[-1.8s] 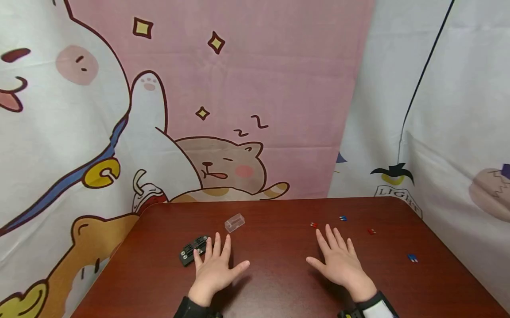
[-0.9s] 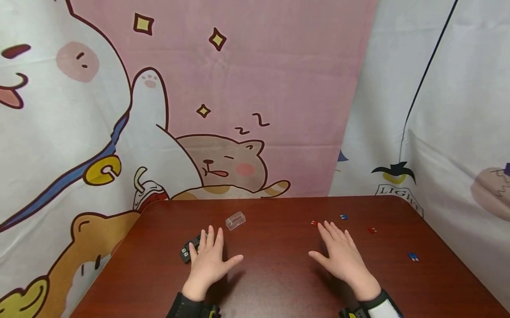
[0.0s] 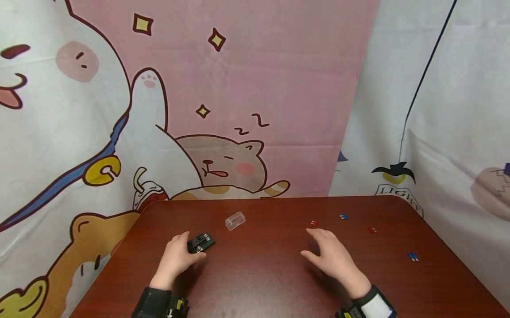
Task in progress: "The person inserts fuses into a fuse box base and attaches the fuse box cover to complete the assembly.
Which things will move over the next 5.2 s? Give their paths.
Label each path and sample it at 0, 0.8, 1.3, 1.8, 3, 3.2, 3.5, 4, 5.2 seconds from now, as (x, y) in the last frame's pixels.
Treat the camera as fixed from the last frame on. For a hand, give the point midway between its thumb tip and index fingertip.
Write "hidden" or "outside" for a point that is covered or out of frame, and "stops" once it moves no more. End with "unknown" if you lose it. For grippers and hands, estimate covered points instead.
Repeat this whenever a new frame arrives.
black fuse box base: (196, 246) (196, 246) (196, 246) (200, 246) (251, 253) (258, 255) (264, 256) (278, 252) (283, 252)
left hand: (193, 247) (188, 255) (188, 256) (192, 255) (243, 263) (249, 265) (256, 265) (269, 260) (274, 258)
right hand: (305, 243) (285, 248) (276, 249) (271, 251) (263, 254) (266, 257) (274, 261) (287, 259) (292, 258)

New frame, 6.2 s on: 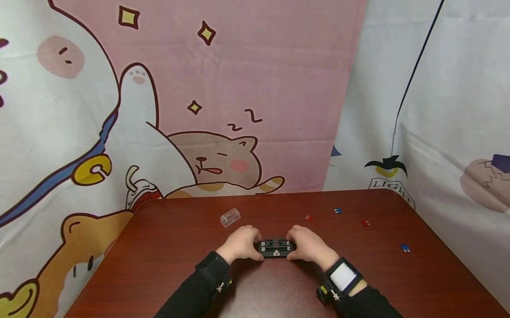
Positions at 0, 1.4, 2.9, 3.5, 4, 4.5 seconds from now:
right hand: (286, 254) (299, 249) (398, 242) (406, 245) stops

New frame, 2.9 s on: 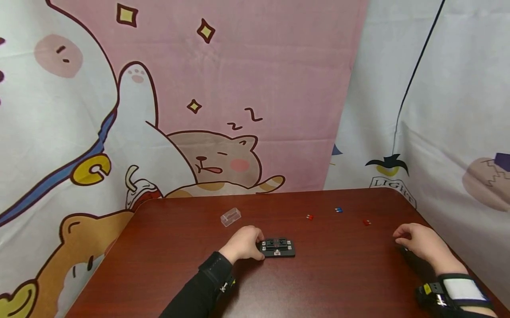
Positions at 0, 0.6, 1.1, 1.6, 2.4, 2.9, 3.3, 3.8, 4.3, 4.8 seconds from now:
blue blade fuse: (406, 248) (406, 248) (406, 248) (406, 248) (406, 248) (403, 246) (401, 245) (373, 238) (347, 236) (326, 233)
right hand: (399, 242) (407, 245) (409, 247) stops

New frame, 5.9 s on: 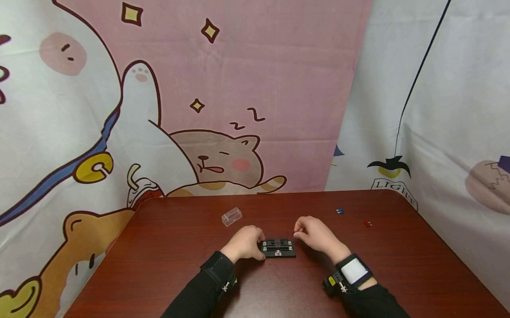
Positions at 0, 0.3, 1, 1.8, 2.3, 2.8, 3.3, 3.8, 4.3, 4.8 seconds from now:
blue blade fuse: (295, 233) (288, 234) (276, 235) (271, 236) (270, 238) (270, 240) hidden hidden hidden hidden
right hand: (295, 236) (289, 236) (276, 237) (270, 238) (269, 240) stops

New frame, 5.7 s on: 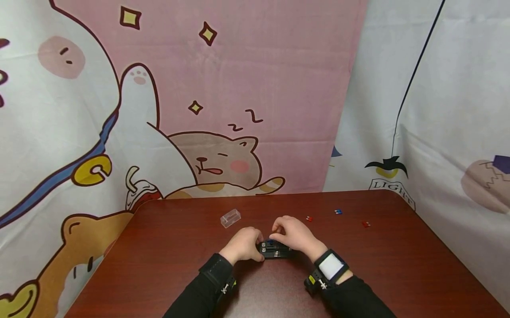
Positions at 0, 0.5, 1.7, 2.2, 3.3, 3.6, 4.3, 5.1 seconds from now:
right hand: (272, 237) (287, 235) (316, 224) (315, 222) (311, 221) (311, 222) (310, 222) (306, 219)

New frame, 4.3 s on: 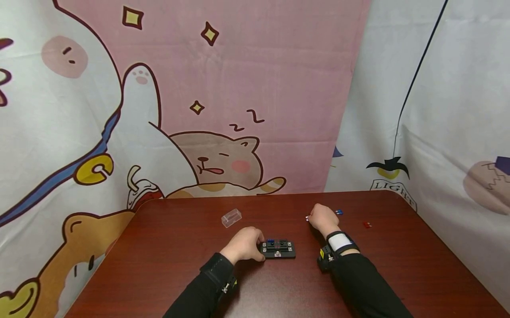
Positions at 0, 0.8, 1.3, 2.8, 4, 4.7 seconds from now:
red blade fuse: (308, 218) (305, 219) (301, 221) (282, 236) (280, 241) (280, 241)
right hand: (311, 223) (307, 220) (303, 221) (282, 236) (281, 241) (281, 242)

